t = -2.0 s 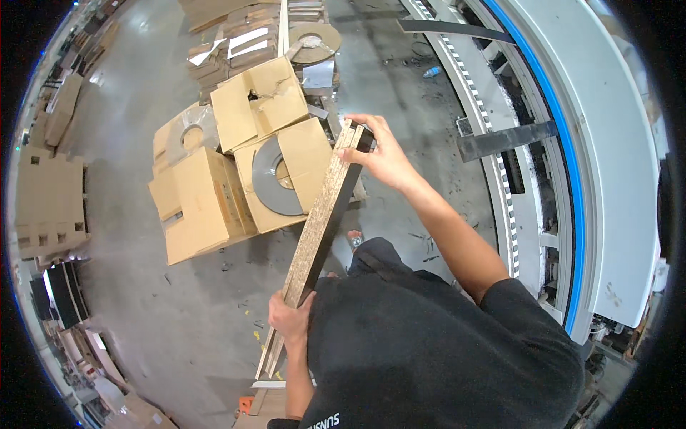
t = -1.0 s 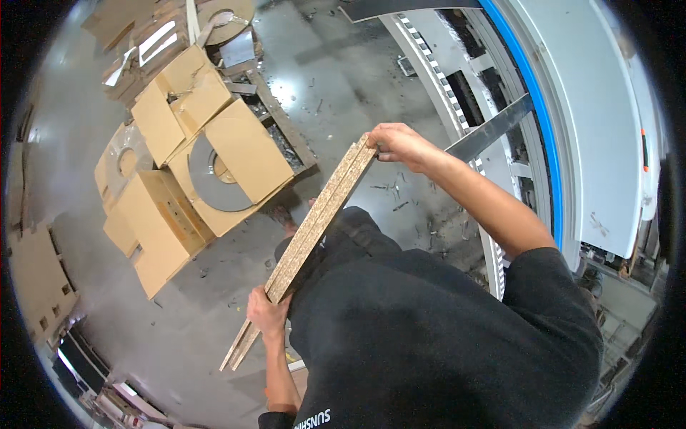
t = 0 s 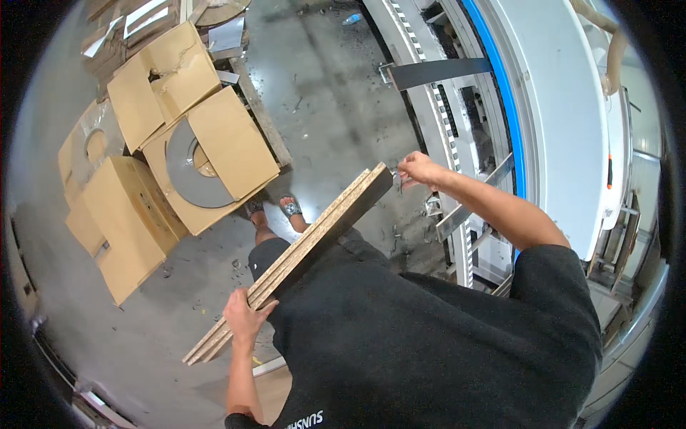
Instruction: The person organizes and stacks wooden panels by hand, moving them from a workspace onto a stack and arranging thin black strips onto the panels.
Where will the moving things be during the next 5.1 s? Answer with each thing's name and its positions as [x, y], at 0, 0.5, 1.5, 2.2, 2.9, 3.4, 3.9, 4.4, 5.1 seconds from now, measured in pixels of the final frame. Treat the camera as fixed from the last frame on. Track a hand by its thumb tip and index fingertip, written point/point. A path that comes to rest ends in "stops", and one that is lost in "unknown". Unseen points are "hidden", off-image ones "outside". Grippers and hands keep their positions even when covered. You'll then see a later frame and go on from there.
bundle of black laminated boards: [292, 261] [280, 246] [191, 259] [131, 108] [168, 83] [168, 91] [190, 132] hidden hidden
left hand: [275, 303]/[249, 293] [266, 309]/[236, 305] [223, 292]/[208, 288] [153, 104]/[162, 112] [173, 117]/[198, 115] [175, 117]/[187, 127] [170, 129]/[164, 138] [311, 226]/[313, 222] [441, 341]/[441, 339]
right hand: [396, 166]/[399, 172] [371, 142]/[377, 152] [372, 96]/[383, 93] [203, 220]/[212, 200] [213, 172]/[220, 151] [210, 181]/[221, 160] [334, 272]/[339, 272] [333, 327]/[330, 327] [385, 356]/[380, 355]

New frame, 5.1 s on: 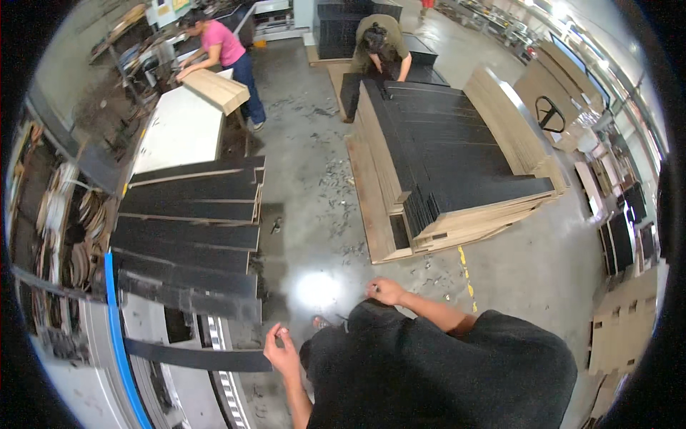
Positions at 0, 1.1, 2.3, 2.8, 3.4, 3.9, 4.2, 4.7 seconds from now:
long black laminated strip: [198, 168] [185, 156] [163, 142] [160, 141] [160, 143] [171, 151] [176, 153] [176, 142]
small bunch of black laminated strips: hidden [190, 191] [182, 198] [184, 193] [188, 194] [194, 185] [196, 181] [187, 172]
left hand: [283, 330]/[279, 325] [240, 194]/[220, 205] [228, 186]/[214, 206] [232, 176]/[217, 194] [237, 173]/[220, 195] [243, 168]/[224, 184] [245, 167]/[224, 182] [239, 154]/[219, 173]
right hand: [367, 295]/[369, 290] [230, 169]/[243, 180] [209, 158]/[214, 158] [220, 160]/[217, 153] [235, 160]/[241, 155] [240, 162]/[246, 166] [235, 166]/[243, 171] [235, 156]/[238, 156]

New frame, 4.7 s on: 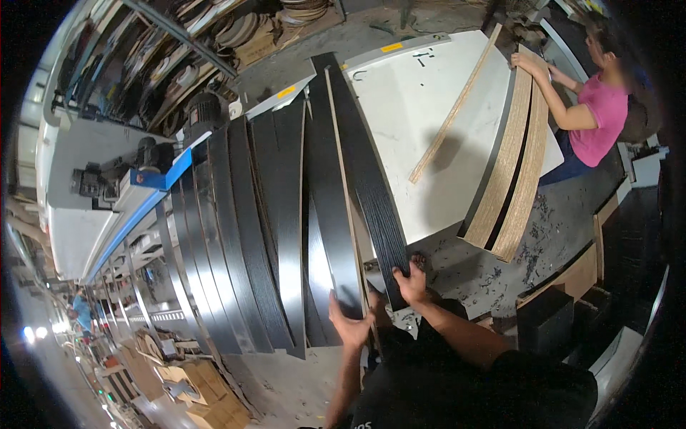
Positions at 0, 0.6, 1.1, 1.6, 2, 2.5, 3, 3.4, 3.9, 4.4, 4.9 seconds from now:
long black laminated strip: [370, 177] [364, 163] [372, 164] [381, 179] [378, 180] [379, 181] [382, 177] [379, 178] [380, 177] [366, 175] [351, 187]
small bunch of black laminated strips: [337, 214] [342, 194] [350, 200] [365, 208] [372, 209] [373, 210] [377, 206] [376, 207] [374, 202] [364, 205] [351, 211]
black laminated strip: hidden hidden hidden [320, 188] [320, 191] [320, 192] [327, 173] [339, 195] [340, 198] [350, 196] [342, 212]
left hand: [371, 309]/[332, 290] [386, 307]/[352, 284] [394, 302]/[364, 277] [387, 286]/[363, 266] [341, 270]/[310, 257] [348, 267]/[318, 253] [354, 250]/[331, 231] [371, 258]/[336, 251] [370, 271]/[348, 278] [371, 285]/[366, 290] [387, 225]/[356, 235]
right hand: [394, 269]/[402, 262] [398, 248]/[387, 255] [403, 249]/[380, 256] [394, 262]/[381, 269] [397, 257]/[381, 265] [400, 259]/[384, 267] [405, 259]/[392, 264] [393, 264]/[385, 272] [386, 267]/[382, 270] [374, 272]/[380, 268] [376, 282]/[384, 258]

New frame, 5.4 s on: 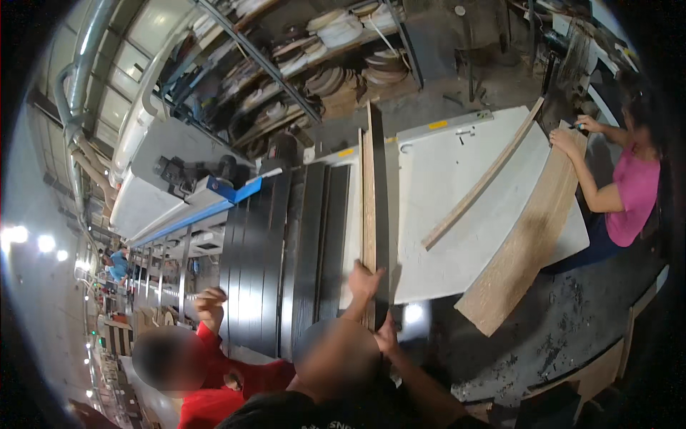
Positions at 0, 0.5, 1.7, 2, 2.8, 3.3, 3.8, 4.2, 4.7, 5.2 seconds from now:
long black laminated strip: [381, 214] [398, 206] [387, 206] [385, 205] [385, 205] [385, 205] [385, 205] [385, 197] [391, 206] [380, 192]
small bunch of black laminated strips: [371, 231] [394, 222] [383, 222] [381, 222] [381, 222] [381, 222] [381, 222] [382, 209] [390, 221] [381, 207]
black laminated strip: [364, 231] [388, 224] [381, 223] [379, 223] [379, 223] [379, 223] [379, 223] [378, 212] [385, 222] [377, 210]
pair of black laminated strips: [333, 241] [333, 241] [326, 255] [325, 258] [325, 247] [324, 244] [331, 234] [357, 225] [379, 224] [374, 212]
bunch of black laminated strips: hidden hidden hidden hidden hidden [314, 257] [314, 257] [314, 257] [314, 257] [329, 256]
left hand: [389, 268]/[369, 266] [406, 223]/[386, 222] [346, 248]/[347, 236] [306, 254]/[290, 250] [318, 262]/[294, 255] [334, 266]/[322, 264] [335, 261]/[354, 260] [367, 228]/[369, 224] [390, 212]/[387, 215] [296, 270]/[276, 263]
right hand: [363, 328]/[391, 305] [375, 305]/[408, 273] [358, 319]/[350, 329] [353, 314]/[375, 320] [342, 309]/[367, 306] [350, 311]/[368, 316] [351, 299]/[356, 300] [376, 285]/[398, 268] [378, 301]/[411, 272] [358, 299]/[379, 276]

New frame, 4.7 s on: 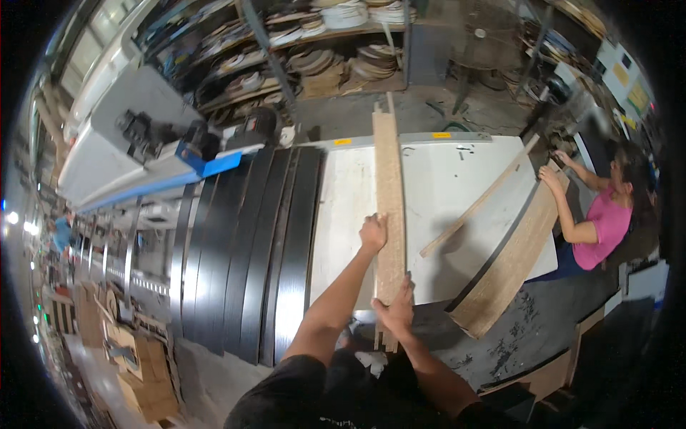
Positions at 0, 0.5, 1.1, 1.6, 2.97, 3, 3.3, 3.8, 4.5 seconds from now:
long black laminated strip: [400, 209] [395, 194] hidden hidden hidden hidden hidden hidden hidden
bunch of black laminated strips: [287, 252] [307, 247] [320, 246] [321, 244] [325, 258] [325, 259] [328, 258] [344, 257] [347, 233]
left hand: [387, 213]/[378, 214] [279, 264]/[254, 254] [288, 260]/[261, 246] [299, 257]/[276, 250] [294, 265]/[269, 251] [293, 266]/[266, 252] [300, 266]/[276, 251] [326, 279]/[316, 264] [335, 264]/[329, 263]
right hand: [372, 303]/[406, 277] [354, 302]/[380, 280] [308, 285]/[322, 283] [307, 285]/[329, 284] [333, 286]/[347, 289] [333, 286]/[347, 291] [321, 281]/[343, 281] [325, 273]/[345, 278] [337, 250]/[351, 253]

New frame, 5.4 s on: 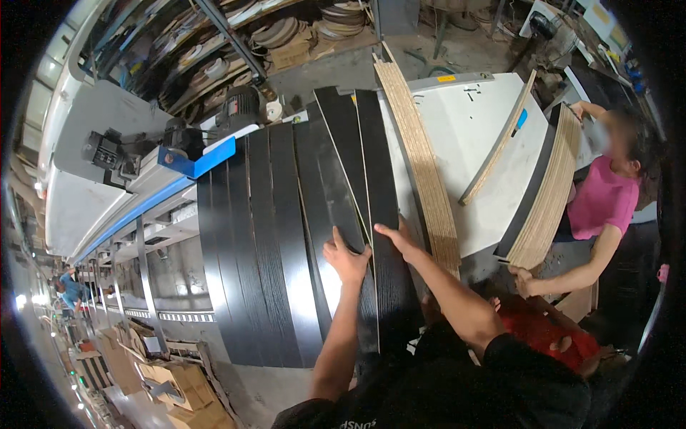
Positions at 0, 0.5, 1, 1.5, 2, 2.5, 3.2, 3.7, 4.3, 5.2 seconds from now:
bunch of black laminated strips: [375, 214] [368, 224] [370, 220] [365, 224] [362, 222] [364, 189] [406, 185] [418, 184] stops
bunch of black laminated strips: hidden hidden hidden [321, 228] [321, 228] [321, 228] [321, 228] [330, 242] [341, 234] [351, 235]
left hand: [366, 247]/[332, 228] [342, 235]/[349, 243] [344, 227]/[342, 237] [349, 226]/[345, 236] [377, 244]/[363, 237] [379, 197]/[356, 200] [387, 221]/[368, 213] [317, 303]/[279, 290] [330, 288]/[296, 280] [344, 287]/[302, 279]
right hand: [375, 229]/[388, 215] [381, 228]/[388, 230] [382, 229]/[382, 235] [383, 230]/[373, 237] [373, 233]/[373, 227] [417, 216]/[442, 190] [420, 248]/[454, 216] [370, 306]/[392, 295] [362, 298]/[374, 295] [383, 298]/[406, 298]

